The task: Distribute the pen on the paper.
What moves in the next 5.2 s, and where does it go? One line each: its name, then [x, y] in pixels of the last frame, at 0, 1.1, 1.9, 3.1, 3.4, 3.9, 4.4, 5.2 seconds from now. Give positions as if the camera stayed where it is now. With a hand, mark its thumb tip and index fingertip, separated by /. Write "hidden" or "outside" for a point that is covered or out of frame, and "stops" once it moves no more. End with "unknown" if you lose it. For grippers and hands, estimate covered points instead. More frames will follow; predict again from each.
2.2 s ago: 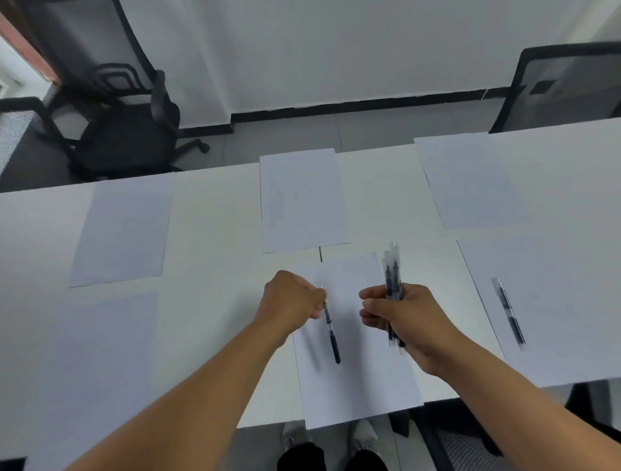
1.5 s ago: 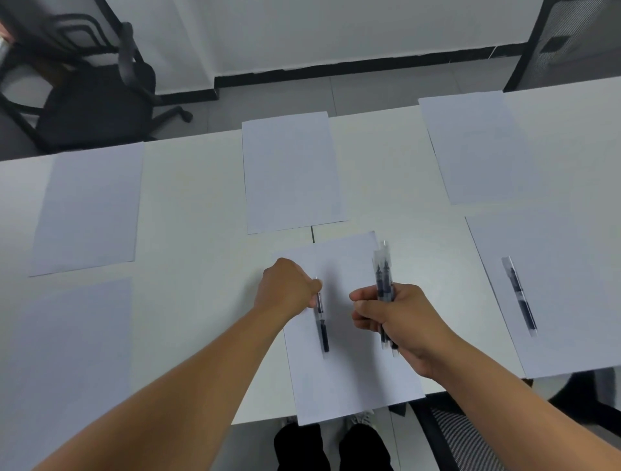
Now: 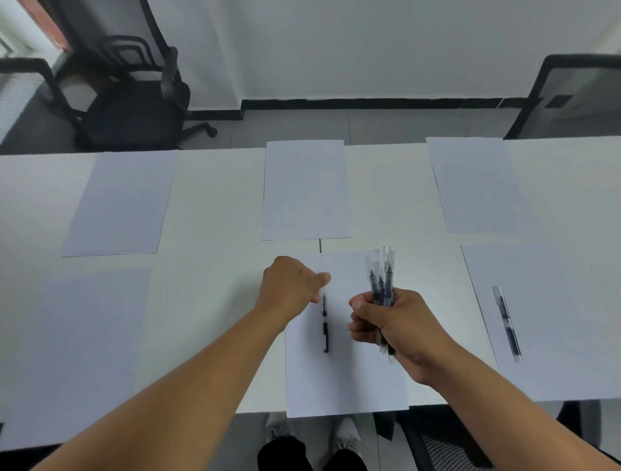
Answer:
black pen with clear cap: hidden hidden hidden [45, 327] [55, 337] [72, 348] [88, 350] [85, 351]
bunch of black pens: [382, 296] outside outside [0, 352] [25, 361] [76, 367] [92, 364] [88, 359]
left hand: [323, 275]/[314, 293] outside outside outside [9, 312]/[8, 332] [37, 314]/[34, 329] [70, 318]/[61, 329] [70, 315]/[59, 327]
right hand: [355, 306]/[355, 311] outside outside outside outside [52, 363]/[48, 373] [64, 362]/[68, 373] [63, 358]/[62, 366]

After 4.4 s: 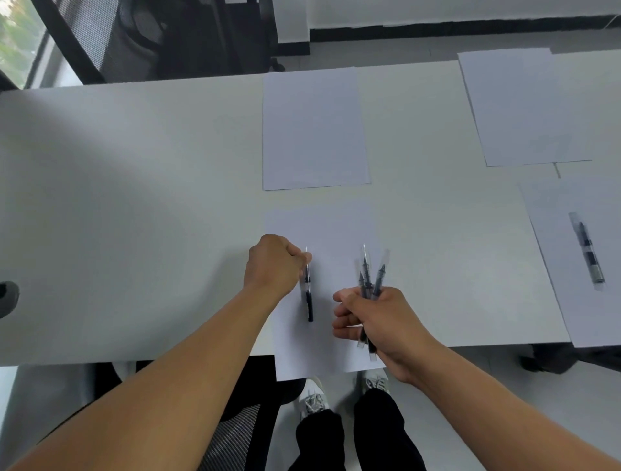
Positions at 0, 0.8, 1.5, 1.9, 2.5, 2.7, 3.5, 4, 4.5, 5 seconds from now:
black pen with clear cap: [308, 288] [306, 289] [304, 301] stops
bunch of black pens: [370, 296] [366, 291] [372, 307] [464, 337] hidden hidden hidden hidden hidden hidden
left hand: [304, 253]/[300, 264] [305, 250]/[300, 262] [312, 249]/[304, 264] [414, 236]/[394, 258] unknown
right hand: [342, 294]/[338, 307] [339, 291]/[333, 300] [340, 304]/[331, 313] [419, 322]/[404, 329] unknown

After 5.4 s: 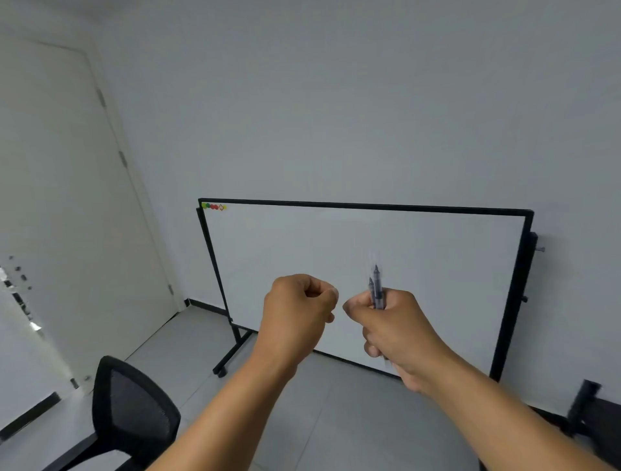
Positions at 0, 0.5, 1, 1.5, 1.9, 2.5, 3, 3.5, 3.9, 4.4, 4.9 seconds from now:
bunch of black pens: [376, 293] [295, 233] [239, 204] [178, 194] [117, 187] outside outside outside outside outside hidden
left hand: [326, 293]/[333, 303] [266, 238]/[271, 242] [214, 209]/[218, 212] [152, 202]/[157, 203] [96, 198]/[102, 198] outside outside outside outside outside unknown
right hand: [352, 312]/[359, 322] [281, 243]/[278, 247] [231, 213]/[226, 213] [173, 202]/[168, 201] [114, 197]/[109, 196] outside outside outside outside outside unknown

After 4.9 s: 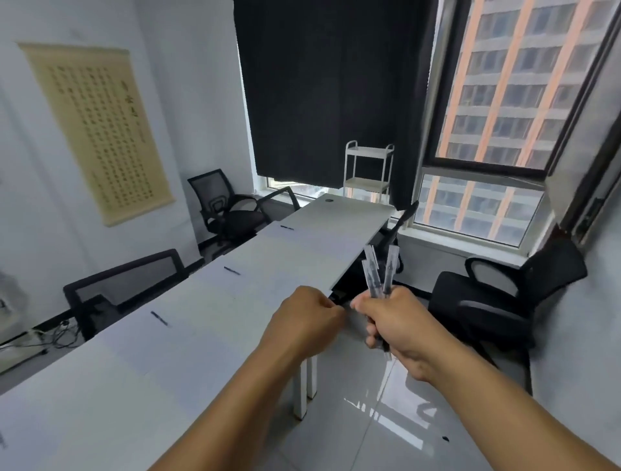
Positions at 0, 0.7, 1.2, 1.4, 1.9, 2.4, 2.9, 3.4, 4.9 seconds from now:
black pen with clear cap: hidden hidden hidden hidden hidden [183, 317] [188, 342] [193, 367] [201, 373]
bunch of black pens: [379, 286] [283, 225] [209, 255] [187, 262] [177, 278] [190, 314] [199, 326] [210, 340] [213, 345]
left hand: [333, 316]/[320, 326] [252, 241]/[255, 242] [179, 274]/[185, 278] [159, 283]/[164, 282] [147, 290]/[152, 297] [174, 311]/[179, 314] [174, 336]/[177, 340] [183, 365]/[181, 370] [189, 373]/[182, 373]
right hand: [358, 300]/[355, 308] [276, 237]/[271, 241] [204, 266]/[198, 271] [182, 273]/[176, 279] [168, 288]/[166, 295] [184, 323]/[185, 332] [189, 338]/[190, 345] [203, 350]/[203, 359] [213, 356]/[211, 354]

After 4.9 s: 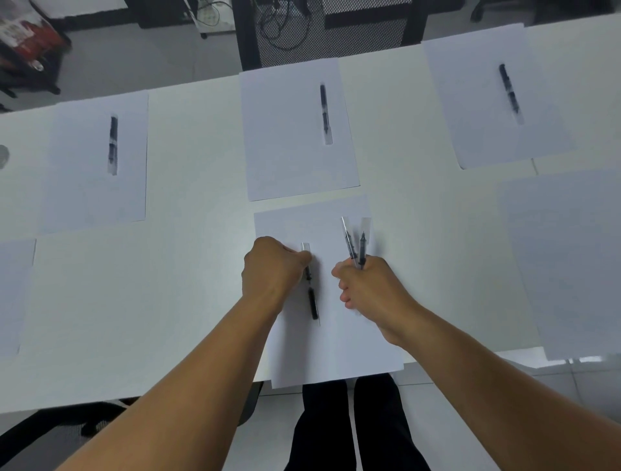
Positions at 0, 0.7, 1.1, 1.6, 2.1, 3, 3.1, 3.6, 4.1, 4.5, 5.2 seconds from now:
black pen with clear cap: hidden hidden hidden hidden hidden hidden hidden outside outside outside [583, 256]
bunch of black pens: [357, 255] [374, 203] [488, 130] hidden hidden outside outside outside outside outside outside
left hand: [300, 261]/[284, 267] [308, 184]/[294, 212] [391, 96]/[356, 139] outside unknown
right hand: [344, 273]/[344, 270] [349, 217]/[335, 229] [446, 146]/[408, 166] outside unknown

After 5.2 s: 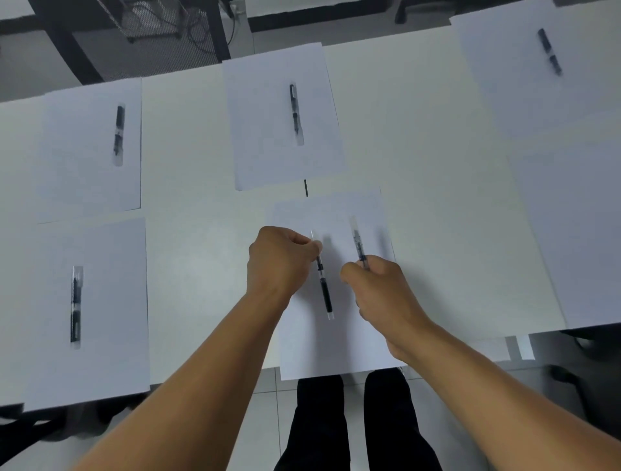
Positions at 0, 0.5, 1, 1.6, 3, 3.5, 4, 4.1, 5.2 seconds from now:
black pen with clear cap: [322, 279] [322, 277] [323, 275] [323, 271] [342, 269] stops
bunch of black pens: [360, 249] [357, 247] [358, 245] [358, 242] outside outside outside outside [604, 213]
left hand: [313, 244]/[307, 260] [313, 244]/[309, 259] [316, 246]/[312, 258] [315, 240]/[310, 256] outside outside outside outside [581, 188]/[599, 197]
right hand: [350, 276]/[367, 285] [348, 275]/[364, 283] [349, 273]/[365, 278] [349, 269]/[367, 275] outside outside outside outside outside

